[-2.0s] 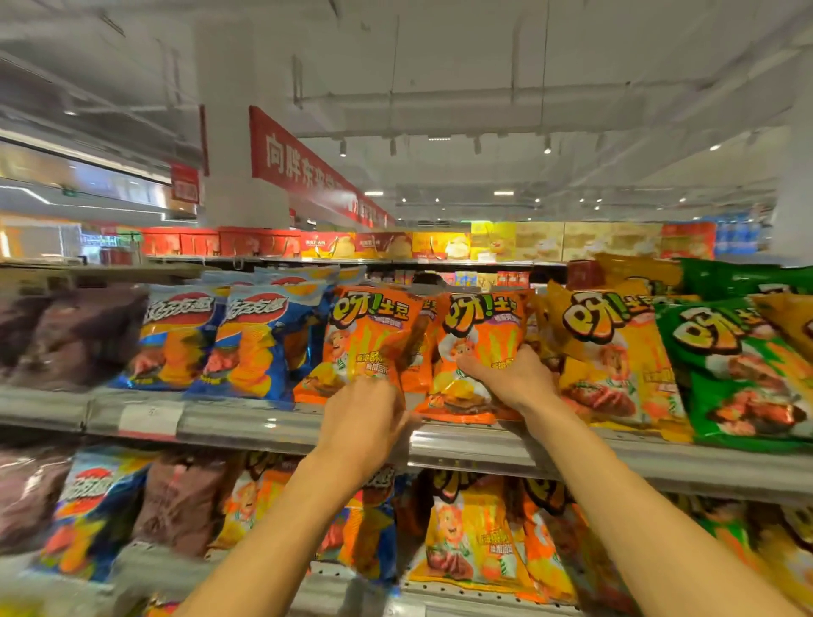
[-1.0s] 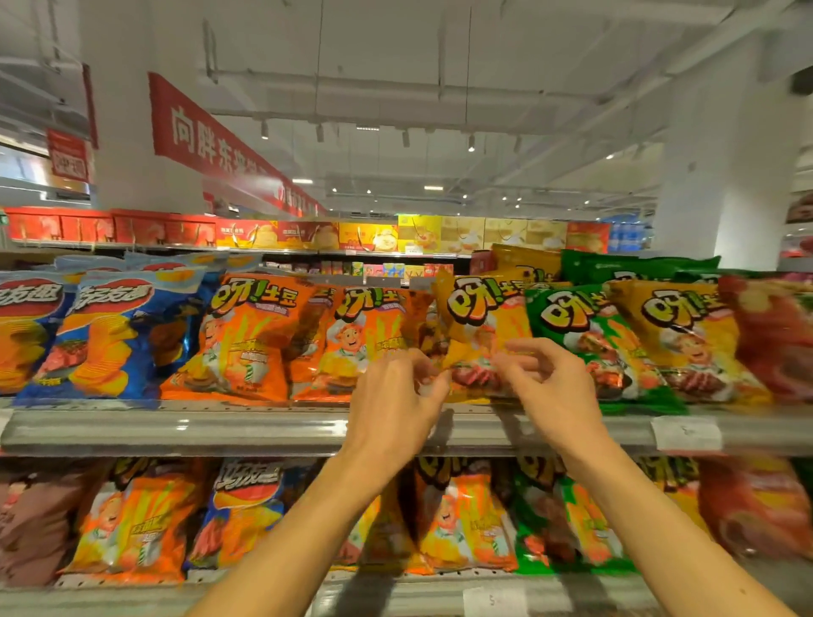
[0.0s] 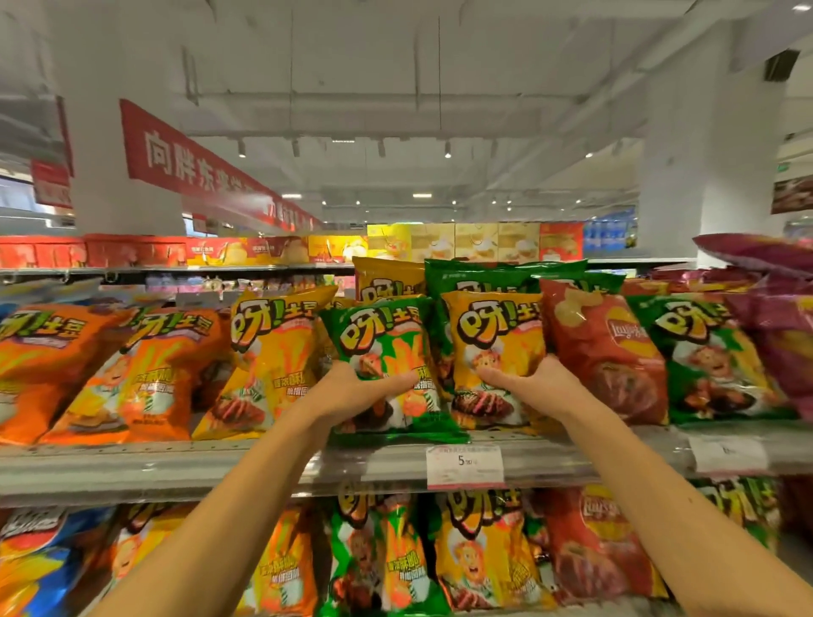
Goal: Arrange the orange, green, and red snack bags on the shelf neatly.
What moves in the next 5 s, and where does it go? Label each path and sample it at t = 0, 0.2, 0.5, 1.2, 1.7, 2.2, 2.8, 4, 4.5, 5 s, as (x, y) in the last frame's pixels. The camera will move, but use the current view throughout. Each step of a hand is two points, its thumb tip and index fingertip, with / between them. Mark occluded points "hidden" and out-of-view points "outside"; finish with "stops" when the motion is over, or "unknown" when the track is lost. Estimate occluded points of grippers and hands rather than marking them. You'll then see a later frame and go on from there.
green potato stick bag: (387, 366) (385, 366) (378, 361) (470, 343) (502, 344) (489, 355) stops
yellow potato stick bag: (495, 356) (487, 356) (472, 343) (639, 339) (678, 370) (533, 348) (378, 359) stops
red Lay's chip bag: (607, 350) (607, 350) (607, 350) (607, 350) (607, 350) (607, 350) (607, 350) (607, 350) (618, 352) (643, 334)
green potato stick bag: (709, 356) (709, 356) (709, 356) (709, 356) (709, 356) (709, 356) (709, 356) (709, 356) outside (788, 355)
left hand: (417, 375)/(405, 386) (409, 377)/(389, 387) (399, 373)/(358, 366) (491, 366)/(459, 338) (545, 374)/(458, 339) (429, 344)/(427, 394) (337, 434)/(316, 437) (640, 368)/(585, 335) (671, 365)/(550, 350) (675, 354)/(588, 314)
right hand: (474, 366)/(521, 361) (469, 369)/(503, 359) (449, 360)/(505, 341) (603, 362)/(667, 337) (648, 393)/(699, 352) (511, 369)/(559, 339) (355, 369)/(416, 352) (748, 376)/(748, 376) (701, 370)/(722, 363) (688, 371)/(701, 381)

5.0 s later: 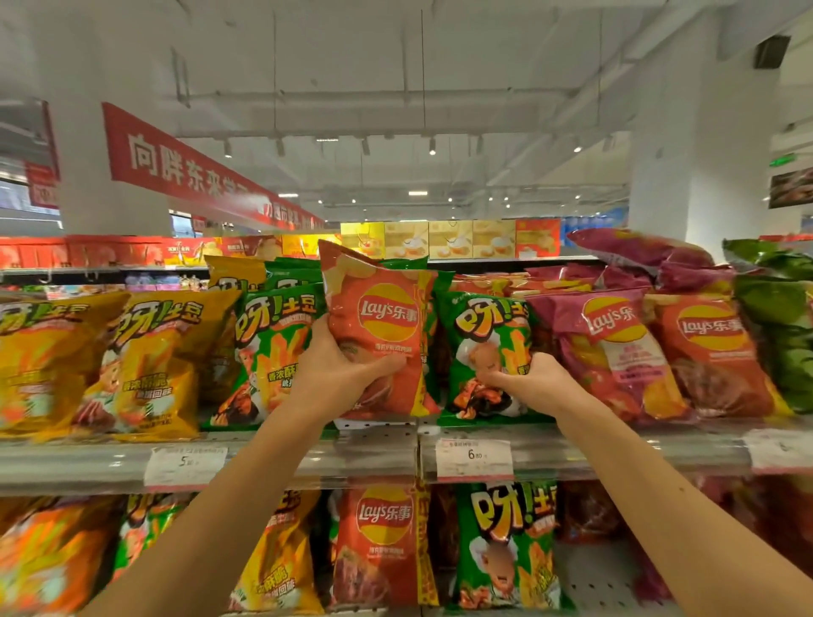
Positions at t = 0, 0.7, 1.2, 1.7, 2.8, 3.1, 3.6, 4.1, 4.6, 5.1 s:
red Lay's chip bag: (379, 333) (344, 338) (457, 344) (493, 350) stops
green potato stick bag: (489, 356) (479, 336) (659, 320) (689, 353) (380, 350) (377, 353) (391, 359) stops
pink Lay's chip bag: (612, 354) (612, 354) (612, 354) (612, 354) (612, 354) (612, 354) (612, 354) (612, 354) (657, 355) (681, 323)
red Lay's chip bag: (714, 354) (714, 354) (714, 354) (714, 354) (714, 354) (714, 354) (714, 354) (714, 354) (697, 353) (683, 343)
left hand: (406, 355)/(351, 313) (374, 352)/(319, 315) (490, 355)/(430, 328) (527, 365)/(458, 347) (351, 422)/(327, 409) (365, 421)/(330, 417) (543, 400)/(521, 405) (677, 373)/(553, 348) (703, 378)/(585, 357) (671, 352)/(567, 321)
right hand: (476, 372)/(503, 383) (463, 350)/(499, 338) (618, 340)/(652, 328) (647, 377)/(684, 361) (366, 369)/(417, 355) (354, 375)/(419, 355) (563, 360)/(569, 355) (740, 376)/(772, 349) (686, 377)/(683, 365) (683, 368)/(692, 333)

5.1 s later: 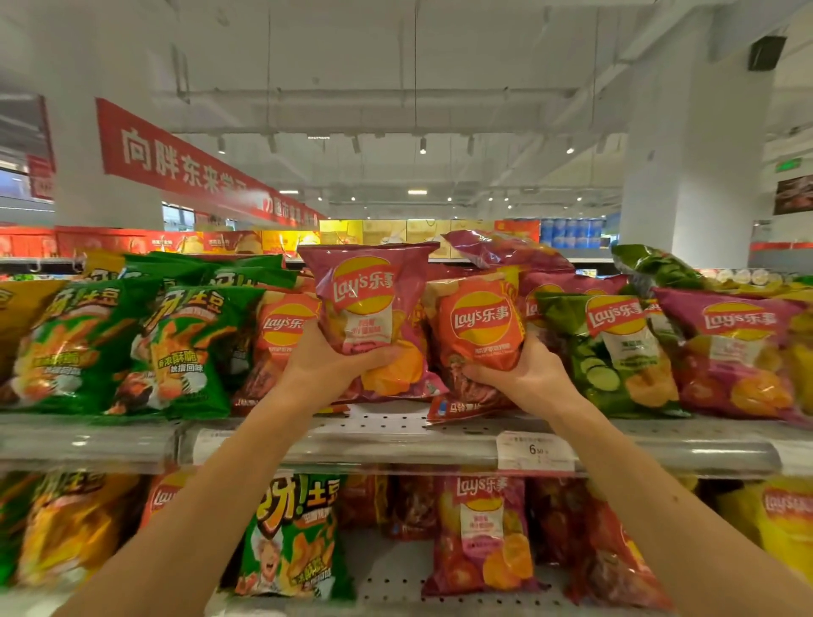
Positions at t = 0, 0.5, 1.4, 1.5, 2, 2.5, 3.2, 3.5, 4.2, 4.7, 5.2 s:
pink Lay's chip bag: (368, 321) (447, 338) (486, 353) stops
red Lay's chip bag: (476, 343) (606, 330) (524, 329) (490, 320) (391, 347) (396, 355) (374, 357) stops
green Lay's cucumber chip bag: (616, 354) (616, 354) (616, 354) (616, 354) (616, 354) (616, 354) (616, 354) (623, 351) (640, 350) (703, 341) (723, 344)
pink Lay's chip bag: (734, 354) (734, 354) (734, 354) (734, 354) (734, 354) (734, 354) (734, 354) (734, 352) (741, 328) outside outside
left hand: (399, 349)/(347, 318) (481, 366)/(432, 339) (424, 353)/(399, 392) (395, 373)/(358, 410) (343, 412)/(316, 418) (362, 406)/(333, 401) (664, 378)/(600, 333) (687, 351)/(559, 332) (705, 363)/(600, 350) (759, 356)/(663, 347) (773, 367)/(667, 351)
right hand: (459, 367)/(500, 334) (578, 352)/(629, 316) (497, 356)/(553, 321) (457, 348)/(519, 315) (362, 367)/(421, 349) (367, 370)/(443, 347) (741, 355)/(761, 347) (736, 364)/(777, 348) (734, 356)/(768, 329) outside outside

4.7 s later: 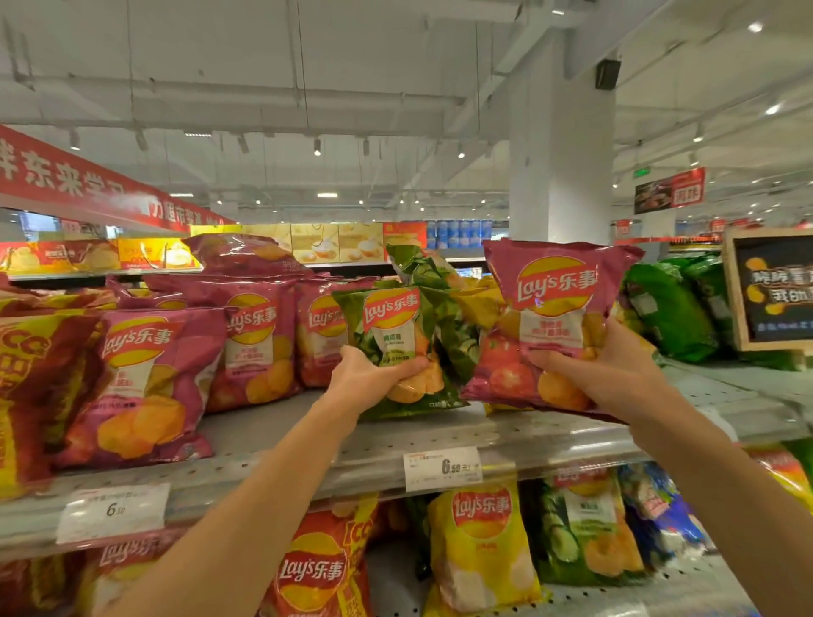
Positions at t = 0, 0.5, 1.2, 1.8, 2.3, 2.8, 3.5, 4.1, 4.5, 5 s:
green Lay's cucumber chip bag: (396, 346) (409, 348) (419, 352) stops
pink Lay's chip bag: (550, 324) (525, 343) (297, 361) (301, 369) (287, 370) stops
yellow Lay's chip bag: (530, 343) (530, 343) (530, 343) (530, 343) (530, 343) (530, 343) (571, 339) (645, 313) (656, 319) (808, 309)
green Lay's cucumber chip bag: (606, 332) (606, 332) (606, 332) (606, 332) (606, 332) (606, 332) (589, 333) (708, 312) (702, 326) (595, 317)
left hand: (426, 359)/(376, 353) (434, 371)/(377, 358) (251, 456)/(215, 464) (269, 438)/(227, 460) (485, 383)/(470, 384) (575, 352)/(477, 340) (561, 357)/(528, 357) (612, 333)/(547, 330) (604, 341)/(541, 338) (525, 378)/(526, 397)
right hand: (521, 353)/(546, 319) (508, 375)/(524, 351) (270, 395)/(286, 367) (281, 392)/(306, 387) (531, 356)/(527, 362) (633, 332)/(640, 322) (591, 354)/(589, 338) (725, 337)/(720, 322) (720, 351)/(725, 335) (620, 342)/(619, 326)

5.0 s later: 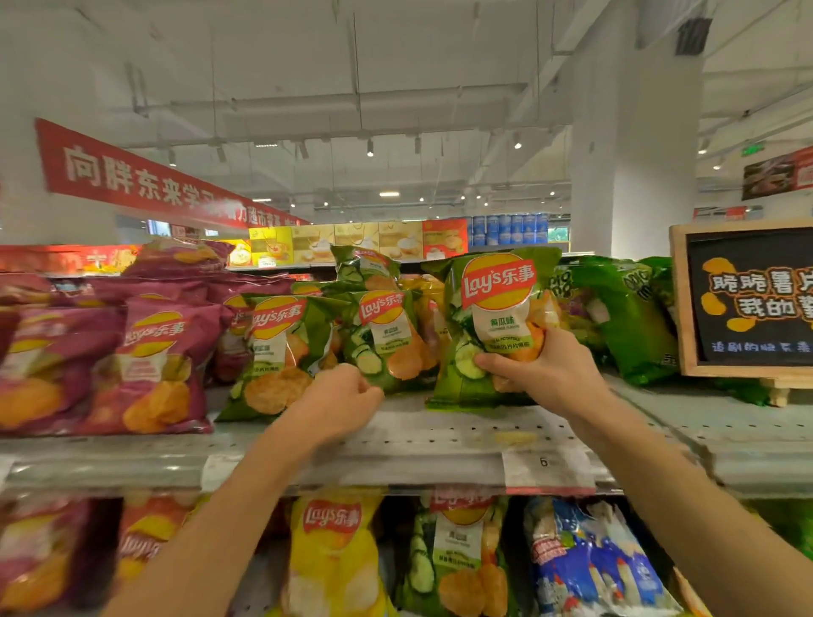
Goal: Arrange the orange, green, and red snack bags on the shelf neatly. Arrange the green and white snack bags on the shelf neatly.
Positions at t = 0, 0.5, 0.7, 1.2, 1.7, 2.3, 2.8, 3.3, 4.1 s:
green Lay's cucumber chip bag: (498, 327) (386, 349) (387, 349) (389, 351) (389, 351) hidden hidden hidden hidden
left hand: (378, 390)/(367, 410) (371, 441)/(341, 432) (372, 439)/(340, 436) (412, 412)/(393, 414) outside outside outside outside outside
right hand: (473, 357)/(495, 338) (352, 380)/(390, 363) (350, 379)/(385, 362) (405, 390)/(448, 365) outside unknown

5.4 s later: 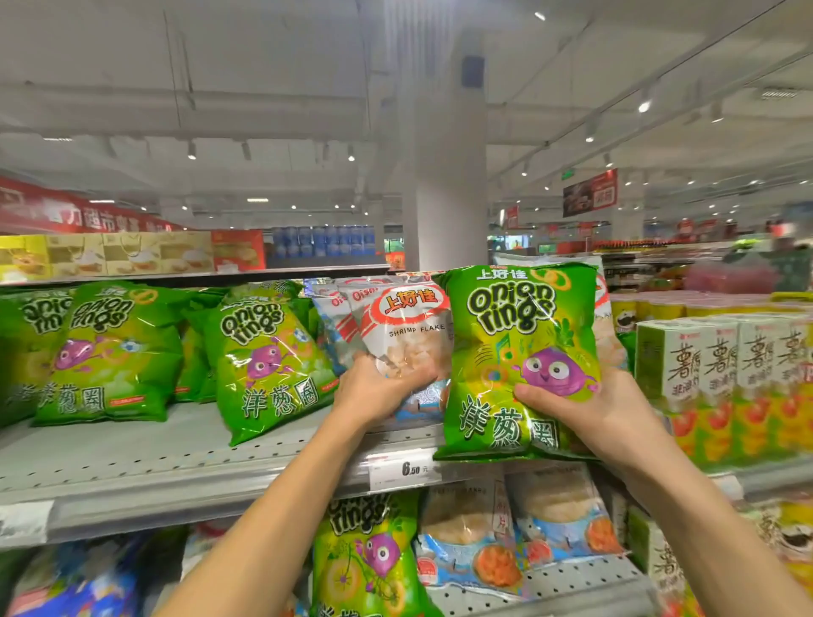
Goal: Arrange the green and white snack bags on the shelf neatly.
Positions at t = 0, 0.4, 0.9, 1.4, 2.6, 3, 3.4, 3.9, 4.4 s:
green onion rings bag: (521, 360) (379, 329) (260, 360) stops
white shrimp flakes bag: (240, 571) (240, 571) (240, 571) (240, 571) (240, 571) (241, 570) (246, 571) (281, 562) (366, 548)
green onion rings bag: (368, 557) (368, 557) (368, 557) (368, 557) (368, 557) (367, 556) (365, 559) (441, 548) (508, 588)
left hand: (437, 368)/(406, 368) (262, 400)/(226, 449) (188, 466)/(149, 466) (188, 459)/(153, 467) outside/(181, 611) (238, 604)/(208, 573) (243, 609)/(223, 572) (291, 590)/(253, 553) (379, 585)/(333, 556)
right hand: (517, 390)/(541, 391) (364, 367)/(399, 337) (237, 386)/(279, 368) (252, 389)/(308, 373) (374, 611)/(426, 559) (345, 581)/(389, 545) (343, 580)/(375, 552) (413, 566)/(451, 538) outside/(508, 605)

